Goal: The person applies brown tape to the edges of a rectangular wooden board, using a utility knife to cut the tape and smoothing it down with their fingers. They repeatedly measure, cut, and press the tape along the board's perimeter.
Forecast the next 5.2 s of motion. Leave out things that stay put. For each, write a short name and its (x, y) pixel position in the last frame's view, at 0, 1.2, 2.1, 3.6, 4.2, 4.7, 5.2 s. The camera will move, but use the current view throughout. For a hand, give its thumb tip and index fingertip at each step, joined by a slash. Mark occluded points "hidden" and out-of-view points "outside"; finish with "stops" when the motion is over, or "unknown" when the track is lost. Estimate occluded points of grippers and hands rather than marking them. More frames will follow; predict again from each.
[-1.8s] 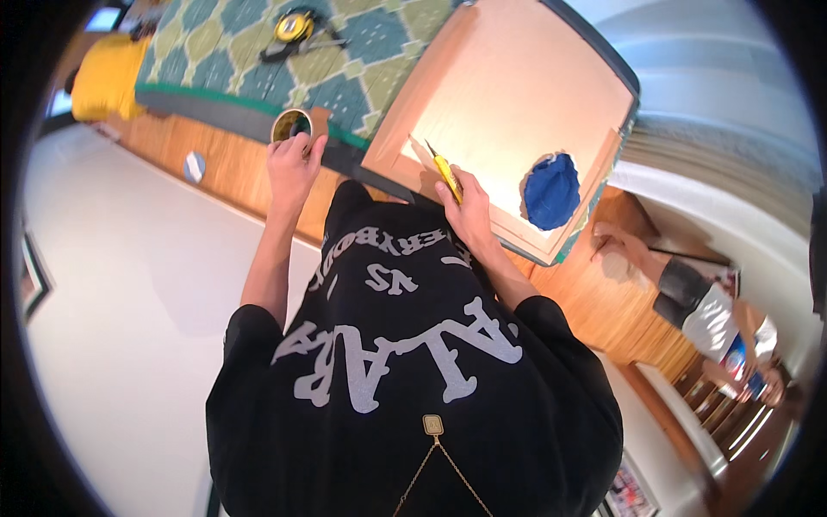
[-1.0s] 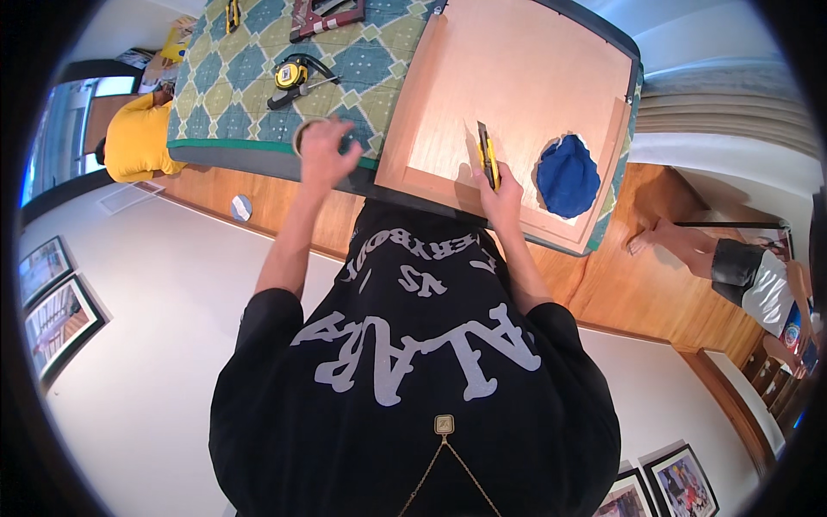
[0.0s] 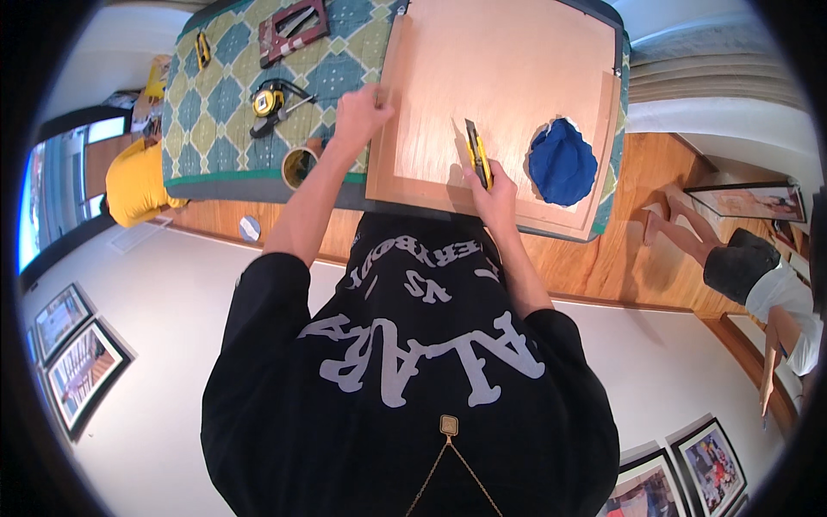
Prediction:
roll of brown tape: (302, 167) (302, 167) (302, 167) (302, 167) (302, 167) (306, 164) (318, 63)
yellow utility knife: (478, 155) (484, 151) (483, 151) (419, 200) (510, 89) (523, 86) (523, 86)
blue and gray cloth: (561, 162) (561, 162) (561, 162) (561, 162) (561, 162) (554, 160) (450, 137)
left hand: (384, 105)/(377, 89) (375, 190)/(375, 184) (376, 193)/(387, 183) (386, 190)/(374, 167) (395, 145)/(383, 135) (337, 181)/(325, 134) (339, 84)/(346, 43)
right hand: (467, 169)/(478, 167) (464, 157)/(487, 155) (470, 157)/(483, 150) (439, 207)/(427, 187) (506, 111)/(521, 85) (551, 152)/(561, 138) (472, 125)/(495, 106)

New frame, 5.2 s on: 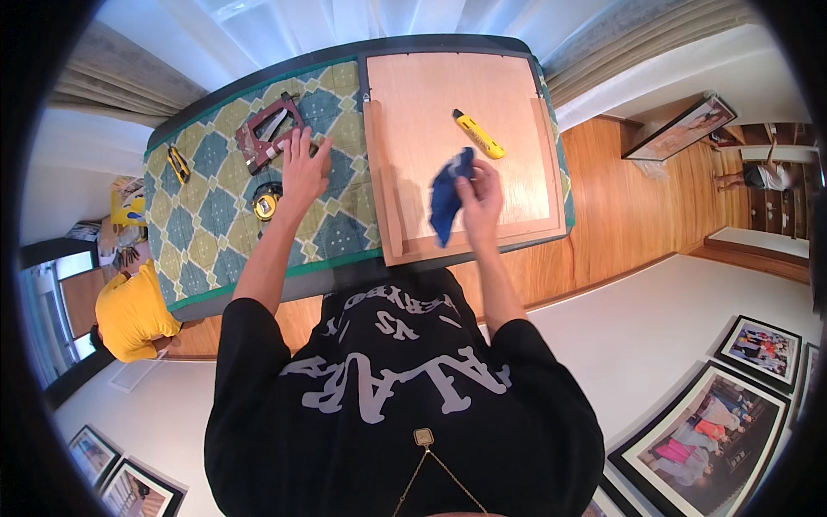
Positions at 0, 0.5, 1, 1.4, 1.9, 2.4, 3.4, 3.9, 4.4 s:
blue and gray cloth: (450, 194) (338, 225) (341, 216) (354, 122) (347, 118) (347, 216) (338, 120) (358, 264) (362, 257)
left hand: (328, 175)/(329, 137) (378, 206)/(375, 193) (382, 200)/(384, 195) (372, 127)/(372, 123) (371, 112)/(369, 109) (382, 199)/(380, 194) (371, 107)/(371, 105) (396, 248)/(397, 244) (395, 252)/(392, 246)
right hand: (458, 180)/(470, 159) (428, 210)/(433, 202) (439, 211)/(448, 200) (437, 216)/(447, 202) (434, 213)/(444, 200) (436, 210)/(447, 198) (435, 216)/(446, 201) (434, 212)/(446, 198) (456, 214)/(463, 208)

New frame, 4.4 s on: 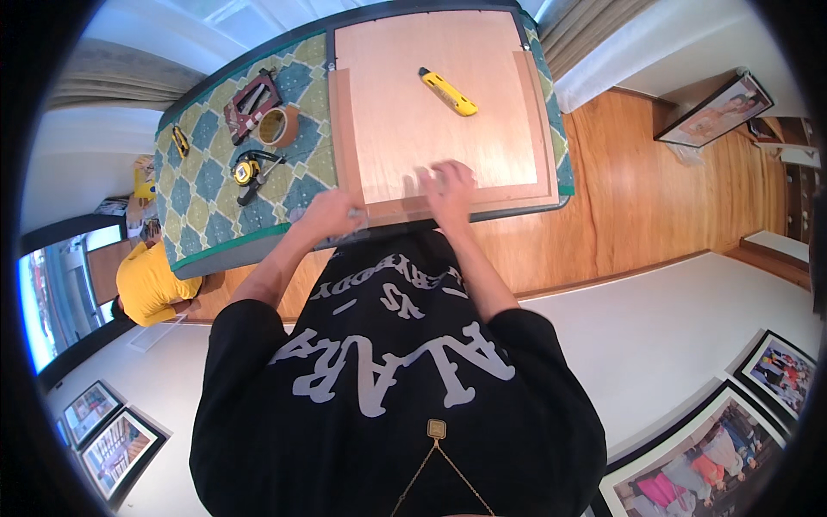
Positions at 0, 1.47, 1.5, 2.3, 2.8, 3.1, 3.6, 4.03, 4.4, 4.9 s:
roll of brown tape: (278, 125) (278, 125) (278, 125) (278, 125) (278, 125) (279, 130) (322, 123) (342, 85) (336, 81) (337, 75)
blue and gray cloth: (317, 220) (370, 30) (370, 29) (352, 185) (291, 182) (291, 192) stops
framed rectangular wooden board: (439, 109) (439, 125) (440, 124) (460, 117) (452, 124) (451, 112) stops
left hand: (359, 217)/(358, 210) (386, 38)/(381, 18) (386, 38)/(380, 19) (366, 172)/(340, 171) (313, 173)/(289, 162) (298, 137)/(283, 109) (330, 103)/(330, 105) (355, 55)/(350, 51) stops
right hand: (424, 177)/(434, 170) (489, 211)/(487, 216) (491, 211)/(488, 216) (563, 104)/(561, 109) (557, 97)/(557, 97) (535, 89)/(551, 81) (331, 166)/(344, 152) (341, 106)/(351, 107) (337, 99)/(346, 102) (339, 92)/(348, 96)

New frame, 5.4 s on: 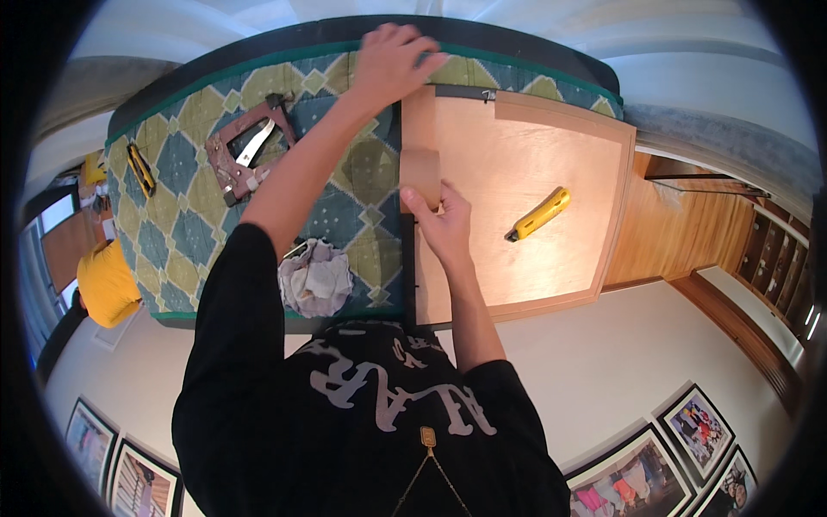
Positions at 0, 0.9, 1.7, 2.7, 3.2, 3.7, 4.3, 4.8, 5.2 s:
roll of brown tape: (420, 180) (432, 327) (415, 350) (415, 346) (421, 345) (421, 348) (419, 336) (417, 332) (418, 329)
yellow utility knife: (539, 215) (539, 215) (539, 215) (539, 215) (539, 215) (533, 220) (441, 326) (441, 331) (439, 334)
left hand: (435, 63)/(427, 45) (469, 59)/(448, 33) (469, 55)/(449, 29) (476, 65)/(466, 29) (448, 339)/(455, 312) (423, 315)/(405, 292) (415, 317)/(400, 306) (423, 312)/(404, 299) (421, 309)/(403, 297)
right hand: (404, 190)/(409, 193) (415, 346)/(424, 331) (414, 342)/(411, 338) (410, 336)/(409, 335) (415, 333)/(410, 320) (553, 208)/(544, 188) (454, 311)/(453, 297) (453, 314)/(451, 303) (452, 318)/(452, 307)

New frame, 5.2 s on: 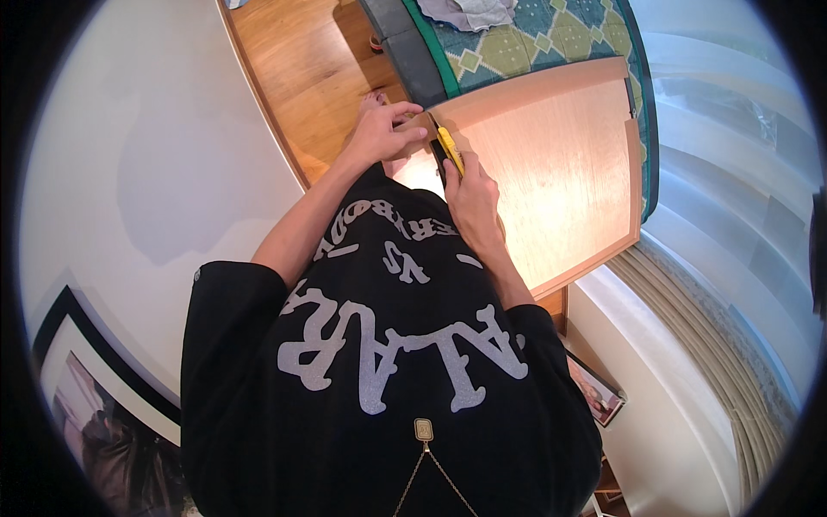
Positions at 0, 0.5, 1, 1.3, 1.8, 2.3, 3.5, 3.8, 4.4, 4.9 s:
roll of brown tape: (402, 137) (402, 137) (400, 137) (399, 137) (420, 12) (444, 26) stops
yellow utility knife: (448, 147) (456, 166) (468, 149) (469, 149) (505, 149) (514, 155) (507, 159) (509, 157) (510, 160) (512, 153)
left hand: (422, 133)/(417, 112) (420, 132)/(417, 112) (418, 134)/(420, 112) (416, 135)/(421, 114) (426, 50)/(446, 20) (427, 113)/(432, 104) (597, 54)/(599, 50) (600, 59)/(602, 60) (581, 76)/(583, 70) (413, 122)/(422, 118)
right hand: (448, 164)/(460, 158) (455, 182)/(467, 177) (472, 168)/(477, 143) (469, 167)/(476, 136) (498, 152)/(503, 140) (509, 149)/(512, 139) (495, 159)/(501, 150) (496, 157)/(501, 148) (500, 157)/(502, 151) (506, 149)/(507, 139)

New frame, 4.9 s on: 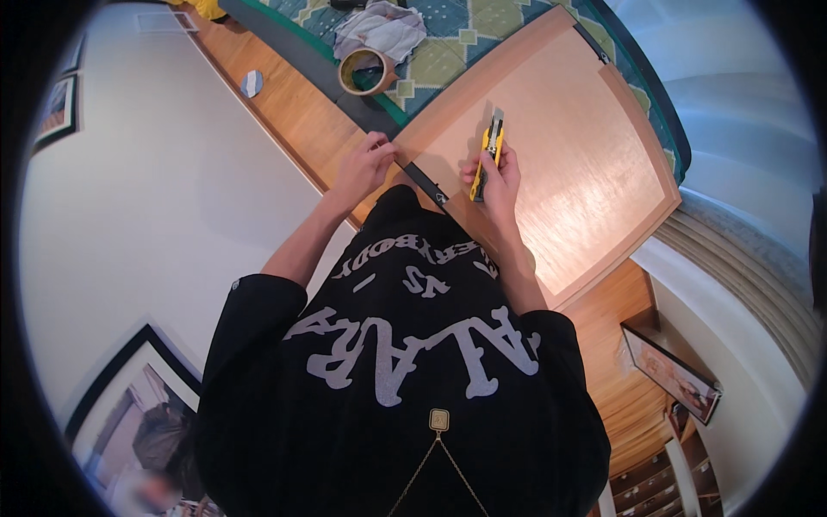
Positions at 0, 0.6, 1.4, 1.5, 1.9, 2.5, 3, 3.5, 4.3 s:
yellow utility knife: (488, 154) (434, 172) (422, 172) (420, 172) (469, 167) (583, 37) (582, 34) (609, 104) (588, 149)
left hand: (391, 159)/(396, 152) (394, 151)/(391, 137) (400, 153)/(395, 137) (399, 153)/(394, 137) (402, 150)/(394, 133) (498, 67)/(495, 56) (497, 67)/(493, 58) (456, 84)/(454, 41) (357, 35)/(357, 7)
right hand: (484, 152)/(486, 142) (438, 181)/(444, 160) (432, 183)/(433, 164) (433, 184)/(433, 165) (473, 174)/(480, 157) (580, 46)/(579, 36) (582, 48)/(577, 37) (606, 119)/(613, 92) (394, 35)/(401, 29)

